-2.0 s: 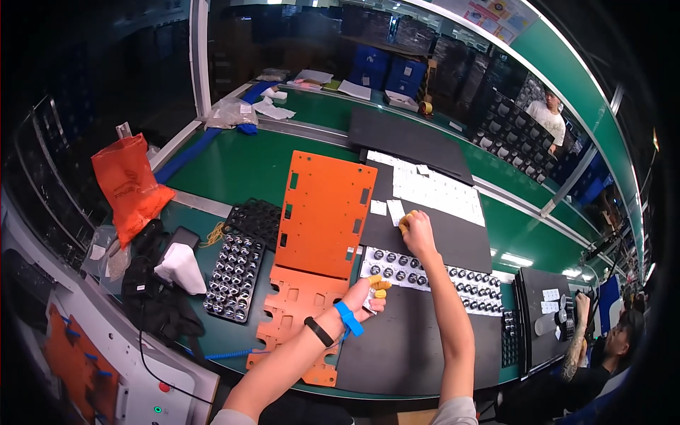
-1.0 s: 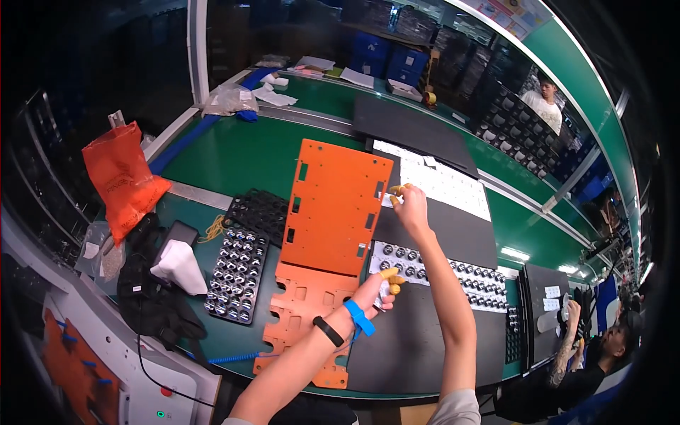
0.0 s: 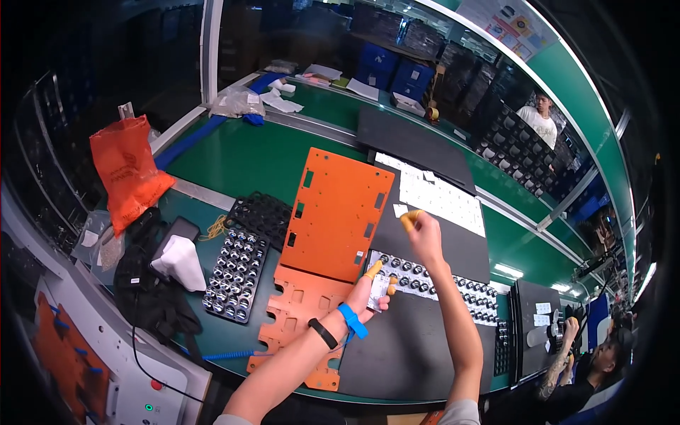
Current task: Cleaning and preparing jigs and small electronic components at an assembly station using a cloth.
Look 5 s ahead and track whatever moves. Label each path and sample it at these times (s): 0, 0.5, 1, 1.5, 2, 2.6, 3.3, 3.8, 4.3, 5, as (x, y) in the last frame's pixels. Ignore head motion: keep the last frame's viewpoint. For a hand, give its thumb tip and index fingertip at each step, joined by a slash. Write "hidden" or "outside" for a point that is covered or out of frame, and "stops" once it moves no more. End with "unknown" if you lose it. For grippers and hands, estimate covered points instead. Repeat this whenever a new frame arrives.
stack of small white circuit boards: (377, 292) (381, 297) (353, 316) (311, 342) (266, 347) (220, 348) (238, 375) (250, 391) (267, 397) (266, 390)
small white square circuit board: (401, 210) (399, 222) (399, 250) (294, 359) (209, 337) (203, 343) (239, 363) (259, 390) (277, 393) (342, 303)
small round black lens: hidden hidden hidden hidden hidden (253, 287) (253, 352) (278, 377) (293, 378) hidden
left hand: (378, 262)/(397, 278) (384, 275)/(398, 282) (396, 265)/(406, 281) (310, 313)/(323, 328) (216, 318)/(237, 318) (213, 329)/(230, 323) (229, 355)/(237, 338) (245, 368)/(266, 369) (264, 366)/(287, 376) (260, 379)/(290, 361)
right hand: (405, 222)/(406, 219) (408, 219)/(408, 215) (416, 237)/(417, 234) (329, 313)/(329, 308) (249, 284)/(256, 278) (241, 291)/(252, 282) (260, 362)/(258, 344) (287, 384)/(279, 368) (295, 382)/(290, 370) (351, 296)/(354, 310)

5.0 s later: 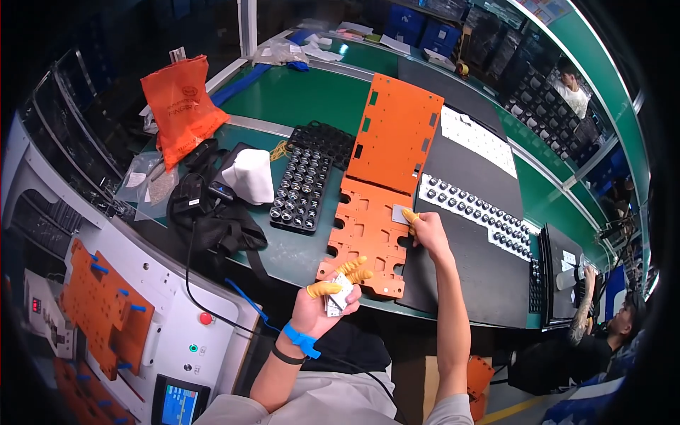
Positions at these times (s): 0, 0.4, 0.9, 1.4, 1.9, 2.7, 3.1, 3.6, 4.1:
stack of small white circuit boards: (337, 296) (325, 291) (290, 288) (286, 290) (296, 295) (310, 303) (319, 302) (329, 322) (361, 317)
small white square circuit board: hidden hidden (295, 273) (297, 271) (315, 289) (334, 296) (343, 295) (347, 304) (419, 269)
small round black lens: hidden hidden hidden (319, 191) (335, 286) (341, 290) (350, 292) (351, 298) (421, 263)
left hand: (333, 282)/(360, 263) (322, 279)/(339, 259) (281, 264)/(306, 252) (289, 272)/(302, 248) (312, 308)/(312, 259) (349, 316)/(333, 274) (352, 316)/(344, 276) (318, 284)/(351, 285) (367, 285)/(393, 284)
right hand: (407, 212)/(409, 227) (411, 213)/(420, 224) (314, 192)/(326, 185) (316, 197)/(326, 188) (339, 294)/(333, 275) (346, 301)/(351, 275) (350, 304)/(359, 290) (358, 313)/(359, 291) (414, 271)/(425, 258)

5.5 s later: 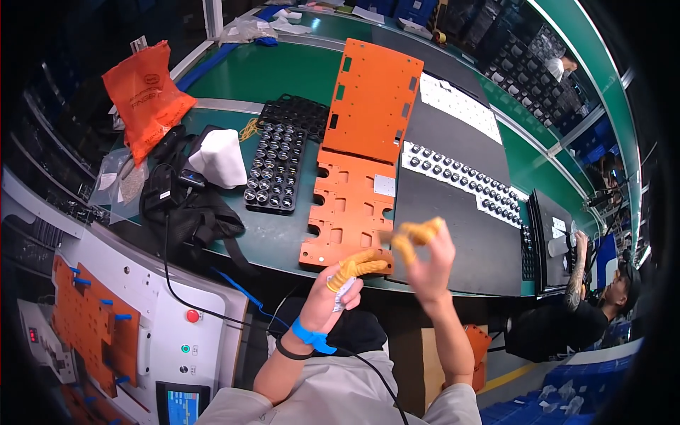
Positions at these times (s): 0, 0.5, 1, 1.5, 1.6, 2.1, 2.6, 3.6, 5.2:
stack of small white circuit boards: (342, 294) (329, 292) (319, 283) (326, 273) (321, 272) (314, 267) (306, 264) (257, 258) (271, 299)
small white square circuit board: (389, 237) (392, 212) (383, 214) stops
small white square circuit board: hidden hidden hidden hidden hidden hidden (311, 262) (273, 245) (295, 284)
small round black lens: hidden hidden hidden hidden hidden hidden hidden (302, 157) (303, 284)
left hand: (343, 265)/(366, 256) (325, 262)/(352, 257) (315, 253)/(342, 245) (314, 236)/(343, 230) (305, 237)/(337, 233) (296, 239)/(324, 238) (296, 239)/(325, 231) (262, 258)/(276, 232) (307, 288)/(285, 260)
right hand: (395, 237)/(404, 229) (394, 210)/(399, 223) (387, 212)/(394, 225) (355, 239)/(368, 223) (331, 282)/(328, 240) (314, 292)/(305, 247) (319, 277)/(306, 243) (296, 162)/(305, 152) (309, 295)/(309, 275)

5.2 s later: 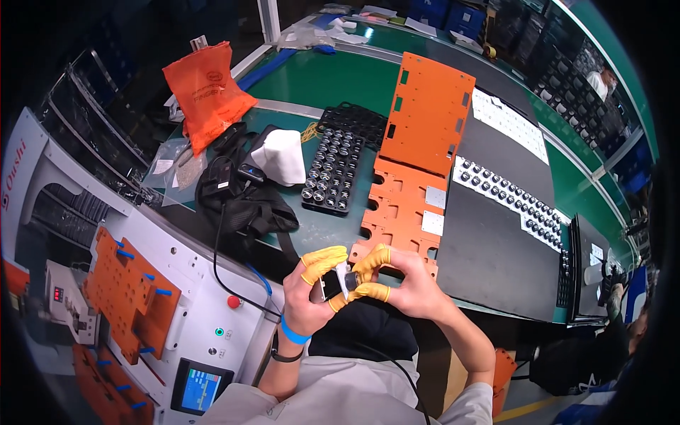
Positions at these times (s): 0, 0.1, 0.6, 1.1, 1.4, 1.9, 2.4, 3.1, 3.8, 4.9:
stack of small white circuit boards: (319, 291) (325, 291) (346, 291) (347, 279) (372, 275) (367, 274) (349, 266) (321, 259) (310, 255) (336, 243)
small white square circuit board: (343, 280) (351, 280) (373, 283) (375, 267) (399, 262) (441, 252) (428, 252) stops
small round black lens: (352, 280) (359, 280) (378, 280) (379, 270) (401, 257) hidden hidden hidden hidden hidden
left hand: (354, 285)/(338, 256) (361, 287)/(347, 258) (379, 290)/(369, 261) (389, 280)/(365, 250) (403, 271)/(384, 243) (393, 266)/(385, 241) (373, 254)/(368, 234) (334, 247)/(332, 232) (309, 250)/(328, 239) (361, 253)/(357, 223)
right hand: (356, 292)/(359, 273) (364, 292)/(366, 275) (384, 293)/(386, 280) (383, 293)/(391, 269) (397, 267)/(408, 250) (444, 251)/(448, 257) (433, 249)/(439, 270) (434, 230)/(440, 232) (347, 156)/(359, 154) (377, 240)/(372, 234)

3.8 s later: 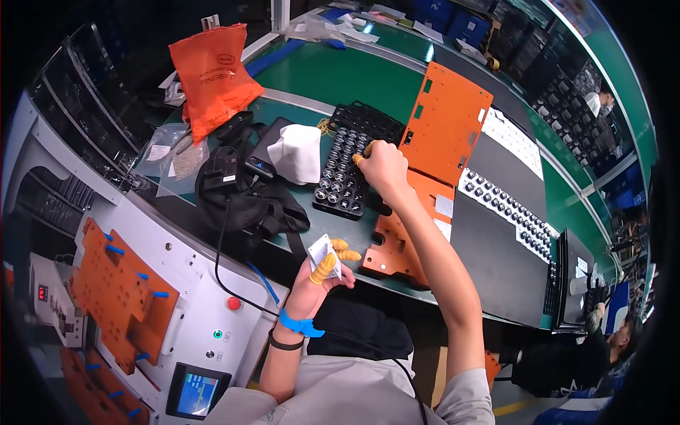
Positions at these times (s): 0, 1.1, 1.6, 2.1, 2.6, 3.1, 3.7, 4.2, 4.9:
stack of small white circuit boards: (323, 258) (352, 247) (361, 256) (371, 264) (377, 266) (392, 272) (387, 267) (387, 275) hidden
small white square circuit board: hidden (376, 248) (383, 264) (390, 267) (398, 271) (428, 268) (426, 265) (428, 268) (390, 178)
small round black lens: hidden (385, 241) (384, 257) (392, 265) (399, 266) (428, 262) (424, 260) (427, 261) hidden
left hand: (324, 254)/(341, 242) (378, 259)/(372, 228) (387, 273)/(384, 239) (399, 280)/(395, 244) (405, 281)/(398, 244) (383, 253)/(404, 249) (412, 259)/(417, 244) (416, 270)/(420, 249) (378, 178)/(372, 174)
right hand: (358, 157)/(370, 155) (393, 246)/(386, 239) (395, 265)/(388, 243) (405, 277)/(405, 267) (401, 290)/(403, 263) (423, 271)/(436, 252) (420, 271)/(429, 258) (421, 272)/(426, 253) (455, 258)/(453, 250)

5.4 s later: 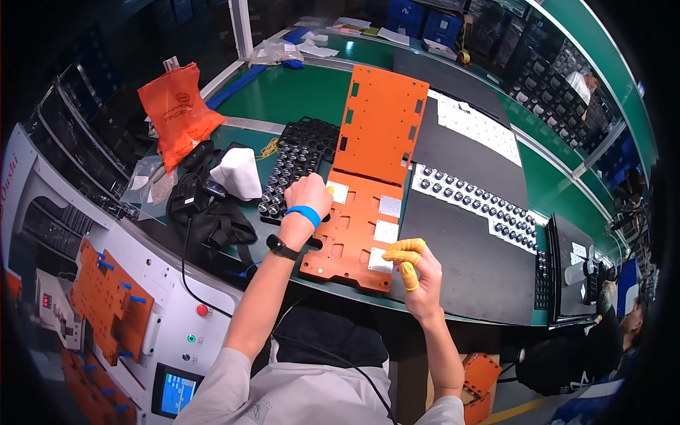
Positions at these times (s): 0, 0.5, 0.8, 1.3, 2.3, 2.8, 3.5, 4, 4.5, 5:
stack of small white circuit boards: hidden hidden hidden (273, 266) (287, 275) (284, 279) (312, 276) (306, 269) hidden hidden
small white square circuit board: hidden hidden hidden hidden (295, 261) (299, 271) (330, 263) (338, 261) (323, 212) (332, 218)
small round black lens: hidden hidden hidden hidden (306, 262) (310, 276) hidden hidden hidden hidden
left hand: (321, 193)/(317, 192) (332, 195)/(323, 187) (287, 235)/(301, 227) (268, 249)/(289, 240) (277, 255)/(300, 237) (293, 271)/(303, 245) (340, 269)/(322, 241) (327, 257)/(329, 254) (315, 210)/(306, 210) (315, 217)/(311, 220)
right hand: (398, 262)/(389, 256) (368, 262)/(362, 253) (323, 202)/(324, 189) (308, 161)/(320, 158) (309, 270)/(313, 257) (319, 284)/(313, 265) (329, 275)/(336, 255) (334, 276)/(337, 250) (349, 289)/(356, 258) (355, 292)/(358, 265)

